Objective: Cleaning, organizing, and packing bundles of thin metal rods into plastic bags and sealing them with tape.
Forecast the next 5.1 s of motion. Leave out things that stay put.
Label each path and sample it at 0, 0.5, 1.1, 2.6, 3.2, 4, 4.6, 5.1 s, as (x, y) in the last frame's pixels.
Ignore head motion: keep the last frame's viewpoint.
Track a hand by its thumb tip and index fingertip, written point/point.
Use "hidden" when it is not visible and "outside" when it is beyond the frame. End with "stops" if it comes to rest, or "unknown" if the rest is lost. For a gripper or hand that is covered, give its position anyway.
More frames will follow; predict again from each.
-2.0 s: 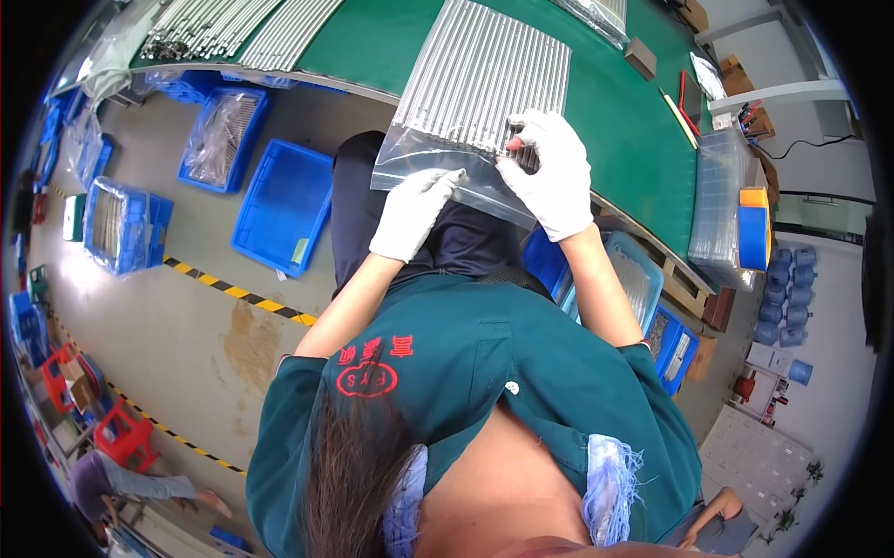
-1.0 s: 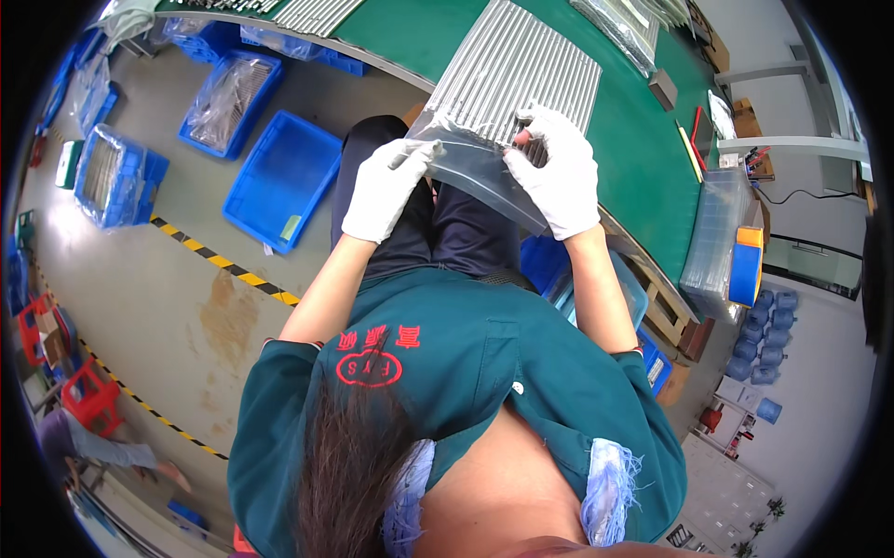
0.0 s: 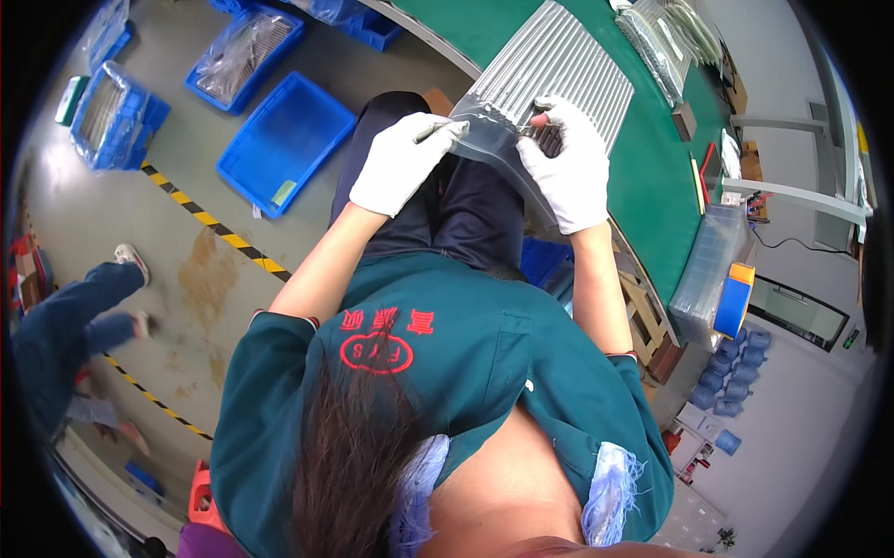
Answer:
clear plastic bag of metal rods: (548, 89) (552, 88) (556, 86) (570, 85) (553, 111) (532, 105) (534, 107) (528, 102)
left hand: (452, 134)/(454, 128) (463, 142)/(466, 128) (467, 143)/(472, 129) (475, 135)/(480, 124) (487, 113)/(495, 90) (461, 114)/(441, 87) (426, 116)/(415, 144) (537, 217)/(521, 227)
right hand: (528, 142)/(542, 123) (526, 136)/(541, 118) (519, 128)/(534, 108) (500, 108)/(510, 87) (514, 232)/(501, 216) (552, 220)/(535, 205) (533, 228)/(524, 230) (537, 230)/(521, 230)

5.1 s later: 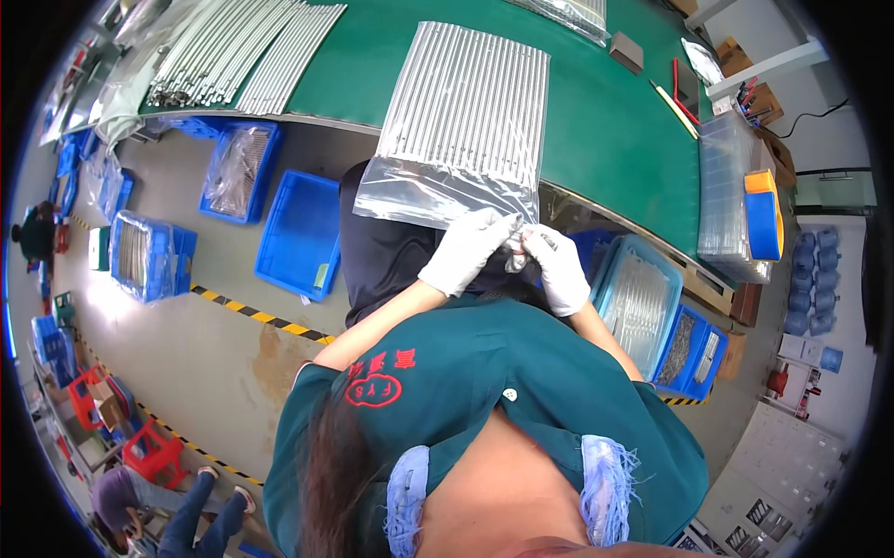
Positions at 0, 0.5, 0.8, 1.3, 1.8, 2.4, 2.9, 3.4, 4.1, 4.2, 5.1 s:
blue and yellow tape dispenser: (763, 218) (763, 218) (763, 218) (763, 218) (775, 214) (581, 270) (586, 264) (635, 244) (758, 207) (758, 209) (763, 219)
long strip of clear tape: hidden hidden hidden hidden hidden hidden (461, 215) (477, 183) (359, 251) (349, 255) (387, 281)
left hand: (512, 225)/(505, 239) (377, 190)/(377, 182) (354, 185)/(369, 184) (340, 184)/(358, 208) (256, 192)/(291, 212) (553, 219)/(551, 216) (394, 172)/(403, 165) (331, 142)/(327, 145) (221, 255)/(202, 205) (208, 251)/(184, 211) (377, 224)/(285, 77)
right hand: (522, 236)/(510, 241) (527, 237)/(515, 243) (510, 232)/(496, 241) (720, 200)/(737, 187) (762, 254)/(781, 240) (621, 336)/(630, 284) (623, 320)/(612, 274) (644, 292)/(664, 270) (751, 232)/(764, 232) (752, 233)/(764, 231) (454, 306)/(422, 268)

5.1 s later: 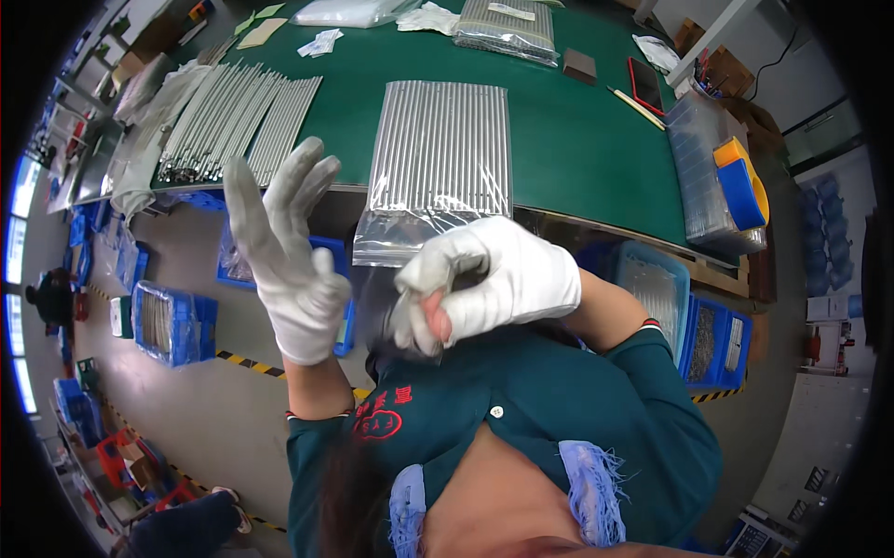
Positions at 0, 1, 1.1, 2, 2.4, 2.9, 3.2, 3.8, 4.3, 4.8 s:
clear plastic bag of metal rods: (440, 165) (440, 165) (440, 165) (440, 165) (439, 175) (437, 164) (443, 154) (444, 153) (446, 148) (446, 184)
long strip of clear tape: (372, 307) (439, 307) (439, 307) (436, 274) (448, 272) (440, 228) (442, 186) (442, 189) (446, 187) (447, 230)
left hand: (356, 263)/(273, 162) (328, 273)/(343, 274) (332, 271)/(346, 271) (315, 272)/(282, 250) (401, 271)/(412, 230) (357, 227)/(351, 225) (363, 176)/(346, 174) (396, 210)/(392, 224) (391, 178)/(400, 181) (368, 209)/(373, 211)
right hand: (428, 321)/(404, 297) (555, 301)/(549, 294) (553, 300)/(548, 296) (597, 249)/(586, 260) (511, 299)/(489, 258) (536, 242)/(538, 232) (529, 180)/(538, 179) (481, 131)/(482, 103) (450, 89)/(464, 80) (460, 120)/(477, 107)

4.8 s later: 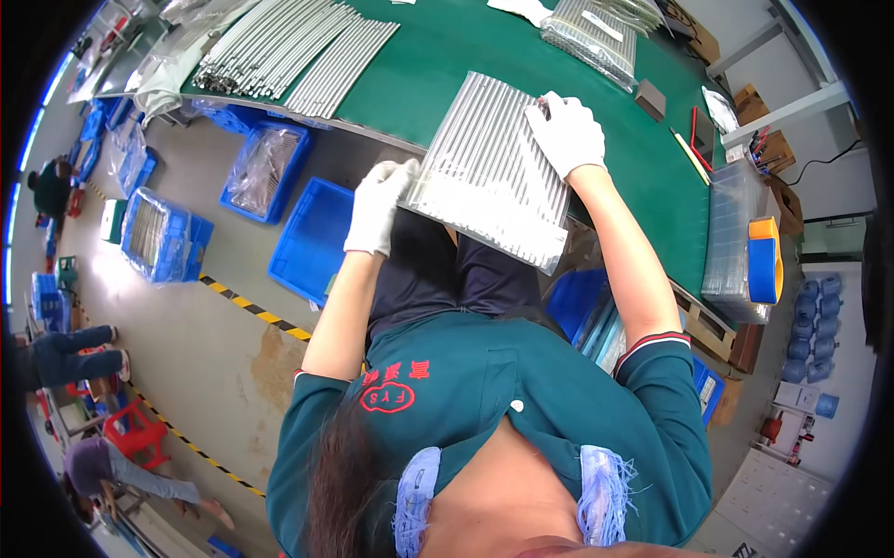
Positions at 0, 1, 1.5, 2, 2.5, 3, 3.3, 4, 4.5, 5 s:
clear plastic bag of metal rods: (492, 167) (495, 174) (495, 171) (501, 170) (521, 161) (525, 164) (516, 163) (531, 163) (522, 160) (515, 152)
white paper label: hidden hidden hidden hidden hidden outside outside outside (528, 122) (531, 141)
left hand: (411, 169)/(414, 173) (528, 287)/(539, 265) (399, 209)/(416, 211) (431, 191)/(445, 203) (471, 200)/(481, 209) (496, 223)/(505, 210) (496, 228)/(508, 214) (495, 221)/(504, 209) (472, 198)/(473, 187) (508, 196)/(502, 144)
right hand: (528, 111)/(546, 104) (586, 239)/(542, 235) (521, 216)/(492, 205) (451, 252)/(441, 222) (575, 324)/(566, 317) (421, 12)/outside (411, 10)/outside outside (540, 130)/(551, 126) (537, 180)/(534, 162)

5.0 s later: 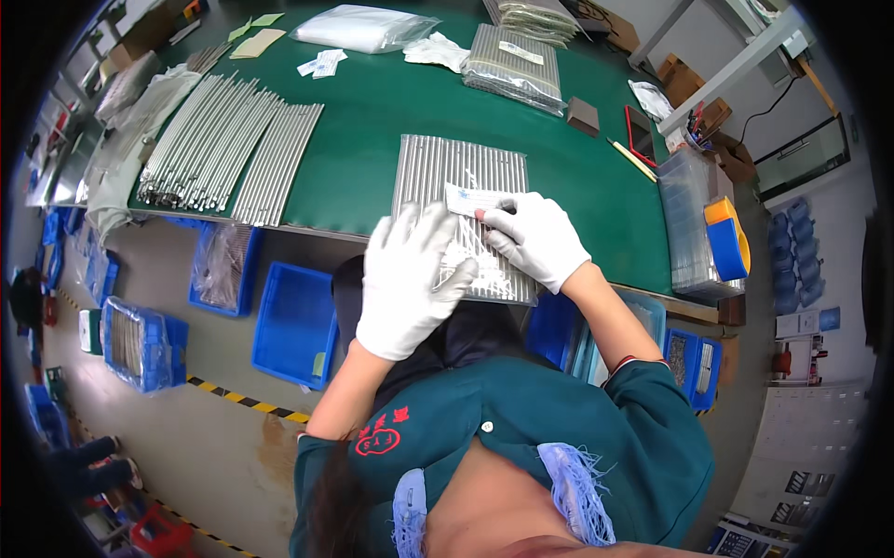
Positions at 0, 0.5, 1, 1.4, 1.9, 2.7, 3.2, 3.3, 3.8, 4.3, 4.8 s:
blue and yellow tape dispenser: (726, 241) (726, 241) (734, 234) (612, 261) (562, 350) (599, 324) (692, 212) (728, 218) (729, 240) stops
short strip of clear tape: hidden hidden hidden hidden hidden (498, 314) (574, 363) (545, 330) (556, 345) (490, 240) (464, 200)
left hand: (467, 264)/(451, 215) (476, 264)/(455, 212) (466, 258)/(452, 203) (534, 316)/(574, 231) (523, 311)/(525, 320) (337, 263)/(425, 310) (536, 398)/(548, 371) (516, 352)/(529, 330) (534, 343)/(525, 328) (451, 220)/(435, 209) (429, 185)/(411, 134)
right hand: (491, 237)/(485, 219) (754, 229)/(777, 226) (727, 257)/(743, 254) (651, 284)/(648, 278) (604, 394)/(601, 352) (632, 369)/(628, 332) (676, 240)/(691, 238) (709, 238)/(723, 238) (702, 293)/(706, 221) (531, 244)/(519, 241) (504, 204)/(499, 176)

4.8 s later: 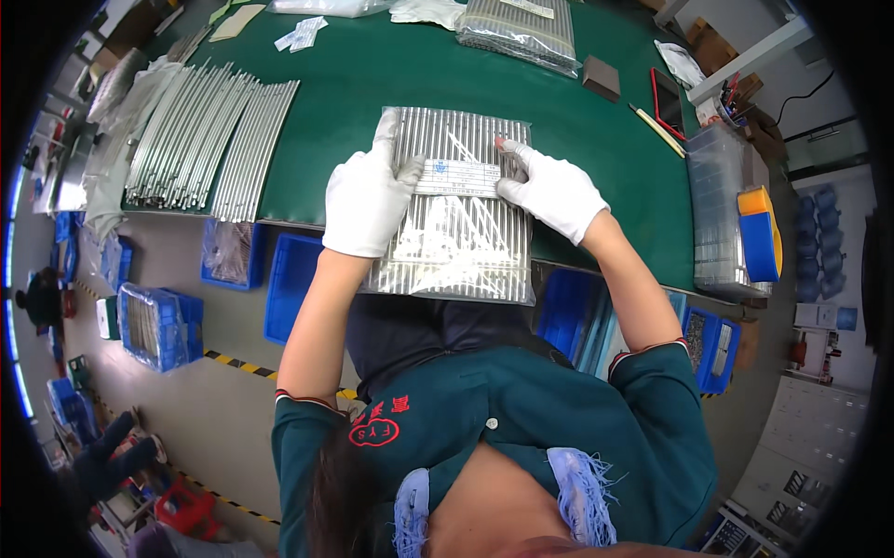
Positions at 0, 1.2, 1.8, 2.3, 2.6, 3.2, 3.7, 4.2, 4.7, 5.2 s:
clear plastic bag of metal rods: (453, 201) (451, 198) (458, 245) (509, 124) (522, 15) (515, 14) (527, 11) stops
white paper label: (457, 179) (456, 175) (455, 227) (516, 99) (527, 4) (522, 2) outside stops
left hand: (415, 163)/(390, 107) (359, 231)/(377, 231) (403, 275)/(420, 263) (453, 130)/(464, 126) (484, 8)/(464, 3) outside (388, 294)/(382, 271) (382, 323)/(377, 305) (297, 209)/(269, 184) (330, 166)/(284, 135)
right hand: (503, 183)/(500, 147) (547, 270)/(501, 270) (514, 295)/(485, 278) (563, 174)/(532, 152) (551, 32)/(541, 30) (550, 29)/(541, 29) (561, 1)/outside (483, 40)/(495, 16) (493, 34)/(502, 13) (497, 185)/(491, 131)

